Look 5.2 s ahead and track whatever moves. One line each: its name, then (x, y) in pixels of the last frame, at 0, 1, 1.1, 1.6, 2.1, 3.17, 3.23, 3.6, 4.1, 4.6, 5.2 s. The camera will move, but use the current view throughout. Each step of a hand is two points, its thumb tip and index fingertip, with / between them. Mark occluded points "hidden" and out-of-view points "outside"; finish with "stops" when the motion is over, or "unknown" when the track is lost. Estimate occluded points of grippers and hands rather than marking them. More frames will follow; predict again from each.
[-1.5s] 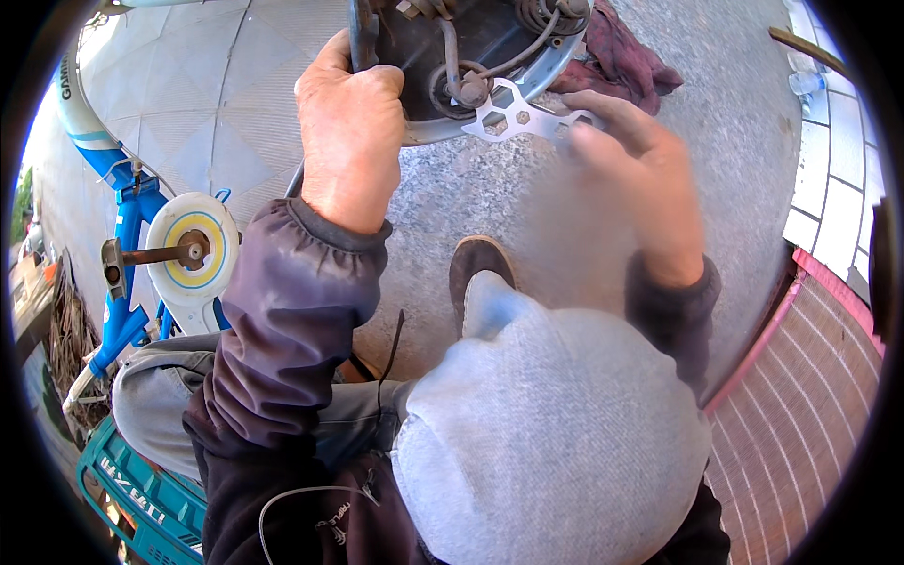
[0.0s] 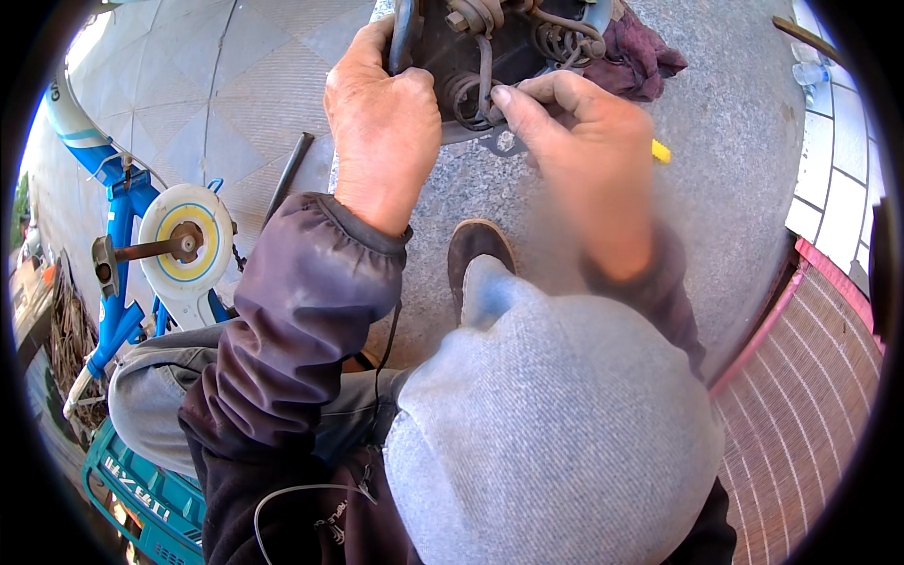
bicycle saddle with rusty springs: (494, 35) (496, 38) (497, 38) (493, 36) (505, 38) (509, 41) (515, 41) (519, 41) stops
flat silver multi-hole wrench: (517, 141) (518, 139) (519, 140) (519, 144) (522, 144) (523, 146) (525, 146) (527, 147) (525, 151) (530, 148) (534, 152)
left hand: (417, 74)/(423, 41) (419, 75)/(428, 51) (419, 75)/(429, 51) (416, 75)/(423, 41) (422, 78)/(433, 54) (426, 75)/(433, 44) (436, 75)/(446, 45) (441, 80)/(450, 50) (433, 85)/(444, 59) (438, 79)/(446, 52) (439, 86)/(450, 63)
right hand: (511, 101)/(515, 106) (519, 109)/(519, 99) (519, 108)/(519, 102) (509, 103)/(517, 109) (523, 109)/(525, 105) (523, 101)/(525, 105) (530, 101)/(530, 107) (536, 109)/(533, 102) (526, 113)/(532, 114) (529, 111)/(534, 111) (539, 95)/(542, 98)

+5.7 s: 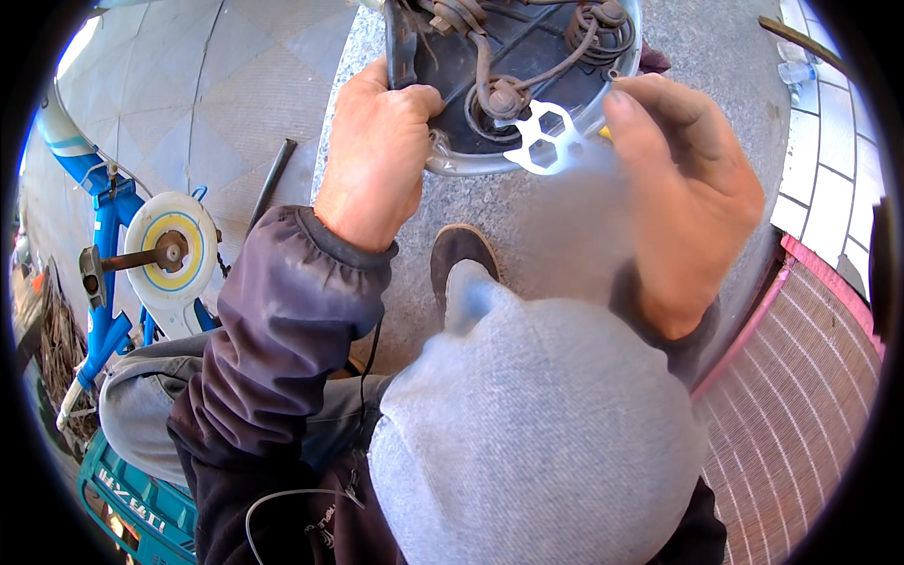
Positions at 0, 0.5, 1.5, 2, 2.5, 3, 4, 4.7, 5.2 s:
bicycle saddle with rusty springs: (511, 45) (508, 42) (501, 26) (514, 19) (513, 32) (496, 26) (452, 2) outside (427, 3)
flat silver multi-hole wrench: (576, 148) (591, 139) (579, 148) (568, 163) (593, 154) (571, 142) (509, 154) (497, 155) (496, 151)
left hand: (434, 96)/(446, 78) (431, 87)/(448, 70) (410, 85)/(429, 65) (400, 94)/(419, 45) (410, 93)/(428, 51) (410, 90)/(428, 60) (378, 76)/(380, 33) (369, 71)/(370, 39) (368, 74)/(368, 55)
right hand: (613, 114)/(621, 84) (635, 133)/(638, 100) (622, 143)/(633, 100) (608, 134)/(640, 82) (629, 125)/(675, 53) (606, 142)/(622, 105) (526, 183)/(528, 146) (523, 192)/(528, 148) (525, 192)/(527, 146)

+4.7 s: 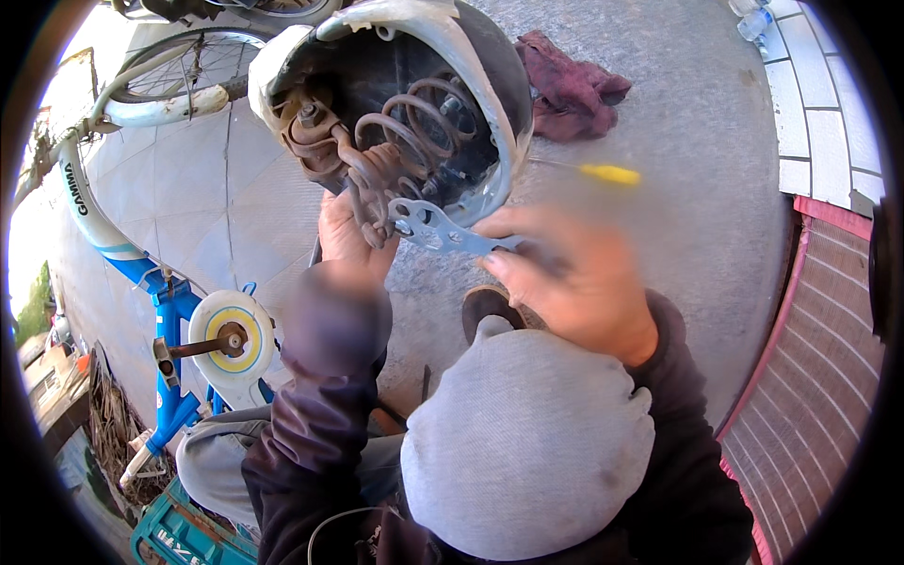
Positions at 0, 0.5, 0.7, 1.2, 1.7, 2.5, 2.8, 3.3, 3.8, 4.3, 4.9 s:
bicycle saddle with rusty springs: (404, 106) (401, 108) (399, 109) (398, 106) (399, 106) (383, 102) (385, 102) (389, 104) (400, 106) (399, 111) (389, 115)
flat silver multi-hole wrench: (469, 242) (467, 239) (464, 238) (459, 238) (462, 240) (463, 232) (462, 231) (464, 229) (467, 209) (460, 225) (449, 208)
left hand: (371, 180)/(366, 152) (371, 180)/(368, 164) (373, 180)/(369, 162) (375, 186)/(377, 174) (374, 181)/(376, 180) (364, 183)/(372, 188) (365, 181)/(372, 190) (375, 192)/(371, 194) (363, 174)/(374, 165) (362, 171)/(374, 155) (365, 173)/(357, 147)
right hand: (495, 264)/(490, 230) (495, 264)/(490, 229) (494, 262)/(489, 227) (492, 261)/(487, 225) (491, 264)/(485, 223) (490, 259)/(487, 219) (488, 258)/(484, 220) (490, 253)/(485, 215) (499, 232)/(495, 207) (491, 234)/(478, 218) (471, 215)/(455, 205)

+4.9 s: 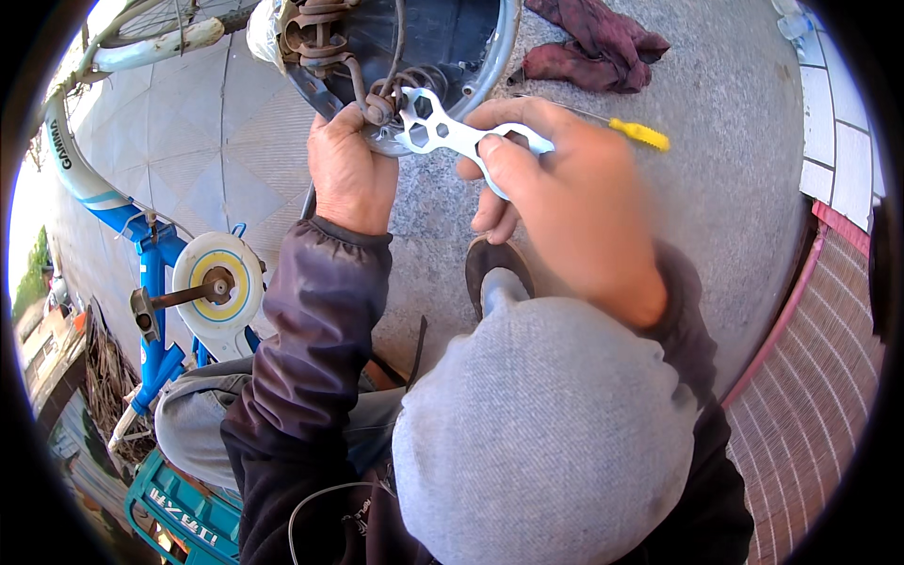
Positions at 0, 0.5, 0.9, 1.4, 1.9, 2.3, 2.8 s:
bicycle saddle with rusty springs: (398, 40) (395, 52) (388, 47) (401, 41) (411, 44) (425, 46) (436, 59)
flat silver multi-hole wrench: (466, 138) (448, 136) (420, 135) (439, 104) (469, 93) (484, 86) (491, 99)
left hand: (366, 102)/(360, 73) (364, 106)/(371, 84) (365, 115)/(385, 106) (357, 110)/(395, 118) (380, 119)/(398, 109) (398, 115)/(414, 95) (405, 119)/(417, 109)
right hand: (494, 148)/(473, 136) (470, 159)/(449, 136) (436, 185)/(417, 129) (461, 132)/(431, 127) (511, 92)/(465, 97) (532, 66)/(492, 104) (539, 79)/(496, 86)

